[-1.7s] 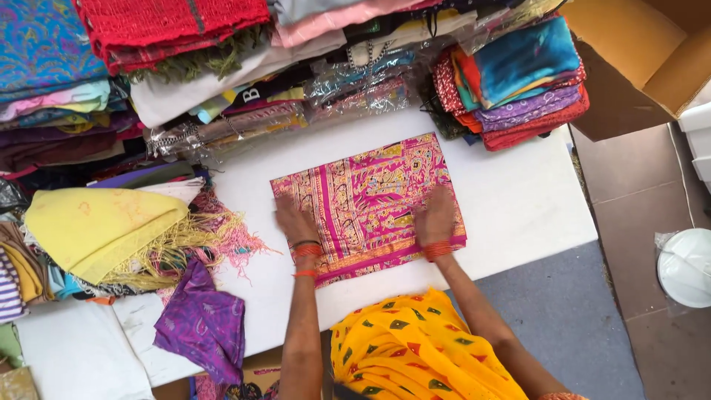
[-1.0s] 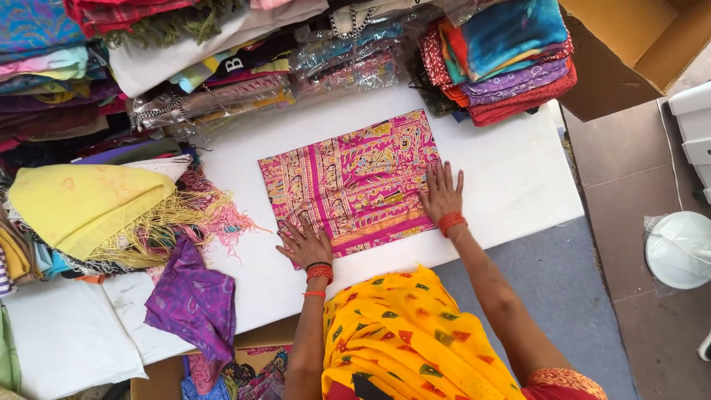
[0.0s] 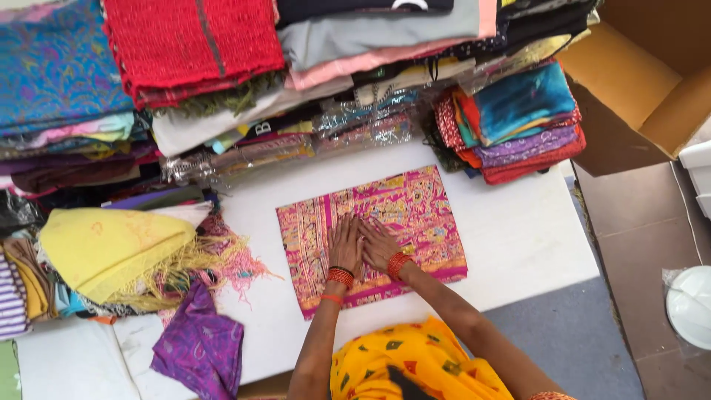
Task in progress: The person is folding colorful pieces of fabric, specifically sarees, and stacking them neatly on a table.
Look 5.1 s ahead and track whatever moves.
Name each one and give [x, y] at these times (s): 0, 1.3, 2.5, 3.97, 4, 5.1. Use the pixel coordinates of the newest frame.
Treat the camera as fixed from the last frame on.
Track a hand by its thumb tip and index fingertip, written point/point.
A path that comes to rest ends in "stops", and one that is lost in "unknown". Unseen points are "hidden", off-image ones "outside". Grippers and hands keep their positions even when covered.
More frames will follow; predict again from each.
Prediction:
pink patterned saree: [371, 240] [376, 231] [363, 224] [368, 230] [369, 231] [369, 237]
left hand: [361, 236]/[352, 215] [286, 211]/[283, 202] [296, 296]/[301, 289] [356, 256]/[349, 234] [356, 256]/[350, 234] [313, 234]/[297, 217]
right hand: [357, 248]/[357, 231] [429, 171]/[427, 159] [456, 250]/[449, 245] [364, 257]/[360, 232] [363, 256]/[358, 232] [411, 196]/[421, 175]

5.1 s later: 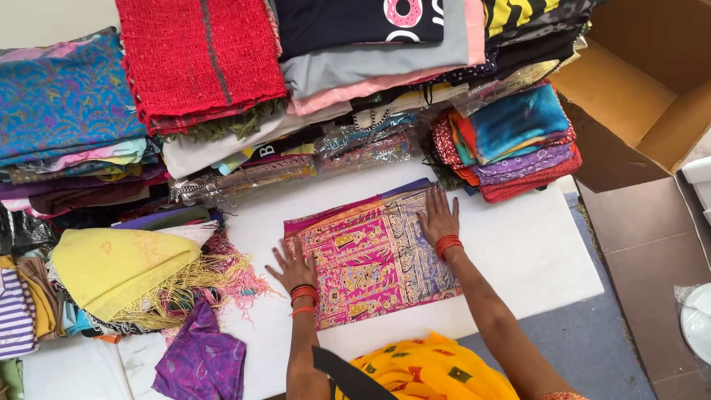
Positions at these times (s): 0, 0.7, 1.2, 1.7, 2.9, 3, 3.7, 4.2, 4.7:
left hand: [316, 252]/[301, 236] [341, 235]/[333, 217] [322, 249]/[300, 233] [316, 288]/[297, 274] [315, 302]/[306, 287] [315, 304]/[306, 288] [314, 305]/[290, 287] [304, 285]/[299, 287] [300, 264]/[287, 268]
right hand: [414, 215]/[424, 193] [399, 203]/[410, 179] [435, 214]/[446, 205] [433, 221]/[450, 218] [445, 240]/[459, 233] [443, 241]/[459, 233] [438, 267]/[454, 248] [397, 283]/[400, 256] [352, 268]/[365, 239]

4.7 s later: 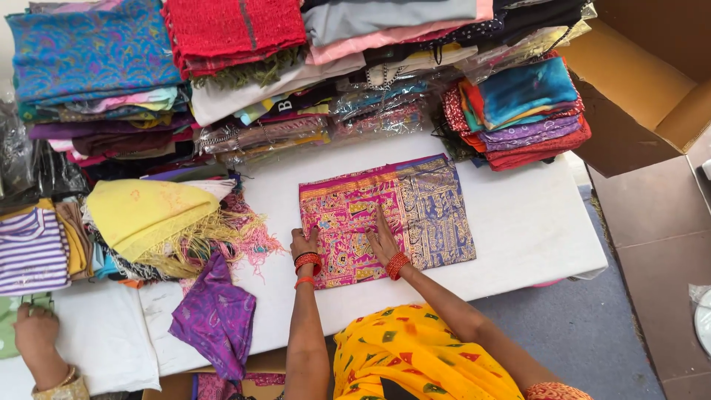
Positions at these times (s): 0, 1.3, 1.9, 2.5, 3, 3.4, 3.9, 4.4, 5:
pink patterned saree: [386, 220] [406, 215] [408, 216] [407, 210] [408, 209] [412, 210] [412, 210] [410, 211] [406, 222]
left hand: [316, 228]/[302, 231] [434, 219]/[424, 192] [440, 270]/[444, 260] [423, 275]/[416, 254] [412, 261]/[407, 241] [409, 269]/[406, 244] [416, 258]/[413, 232] [411, 257]/[408, 233] [392, 206]/[383, 182]
right hand: [365, 228]/[379, 203] [447, 203]/[426, 203] [420, 200]/[421, 198] [438, 205]/[441, 194] [439, 203]/[442, 187] [426, 233]/[432, 207] [409, 201]/[413, 176] [411, 184]/[416, 159] [425, 217]/[433, 194]

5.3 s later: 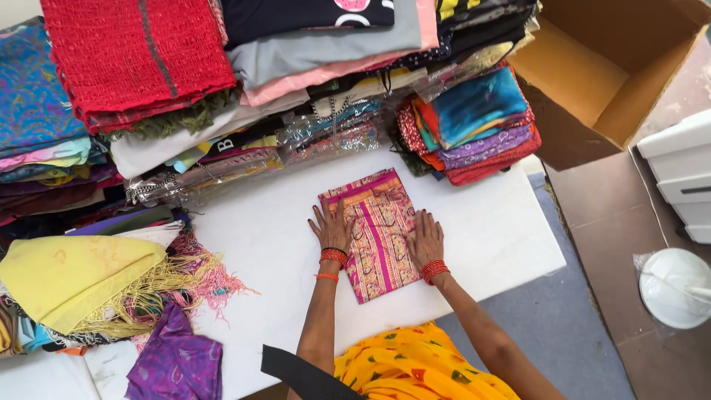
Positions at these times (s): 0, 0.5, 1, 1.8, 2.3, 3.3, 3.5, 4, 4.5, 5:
pink patterned saree: [372, 234] [372, 224] [373, 220] [354, 243] [348, 263] [477, 138] [477, 116] [461, 125] [467, 124] [473, 125]
left hand: [354, 222]/[340, 201] [366, 279]/[345, 256] [366, 276]/[366, 263] [336, 291]/[338, 289] [340, 302]/[333, 289] [449, 179]/[450, 168] [436, 150]/[433, 138] [425, 139]/[397, 129] [423, 139]/[415, 112] [452, 137]/[445, 107]
right hand: [403, 235]/[415, 211] [410, 238]/[428, 222] [409, 239]/[428, 230] [355, 283]/[359, 282] [391, 245]/[385, 244] [524, 138]/[531, 108] [530, 117]/[538, 93] [513, 110]/[519, 90] [511, 87]/[508, 69] [465, 102]/[466, 79]

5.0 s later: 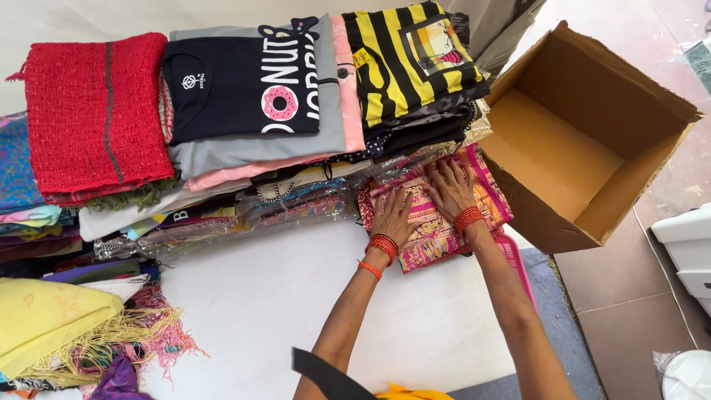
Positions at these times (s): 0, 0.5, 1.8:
left hand: [417, 219]/[411, 190] [392, 203]/[388, 186] [389, 205]/[384, 189]
right hand: [431, 186]/[433, 164] [426, 188]/[432, 167] [458, 174]/[469, 160]

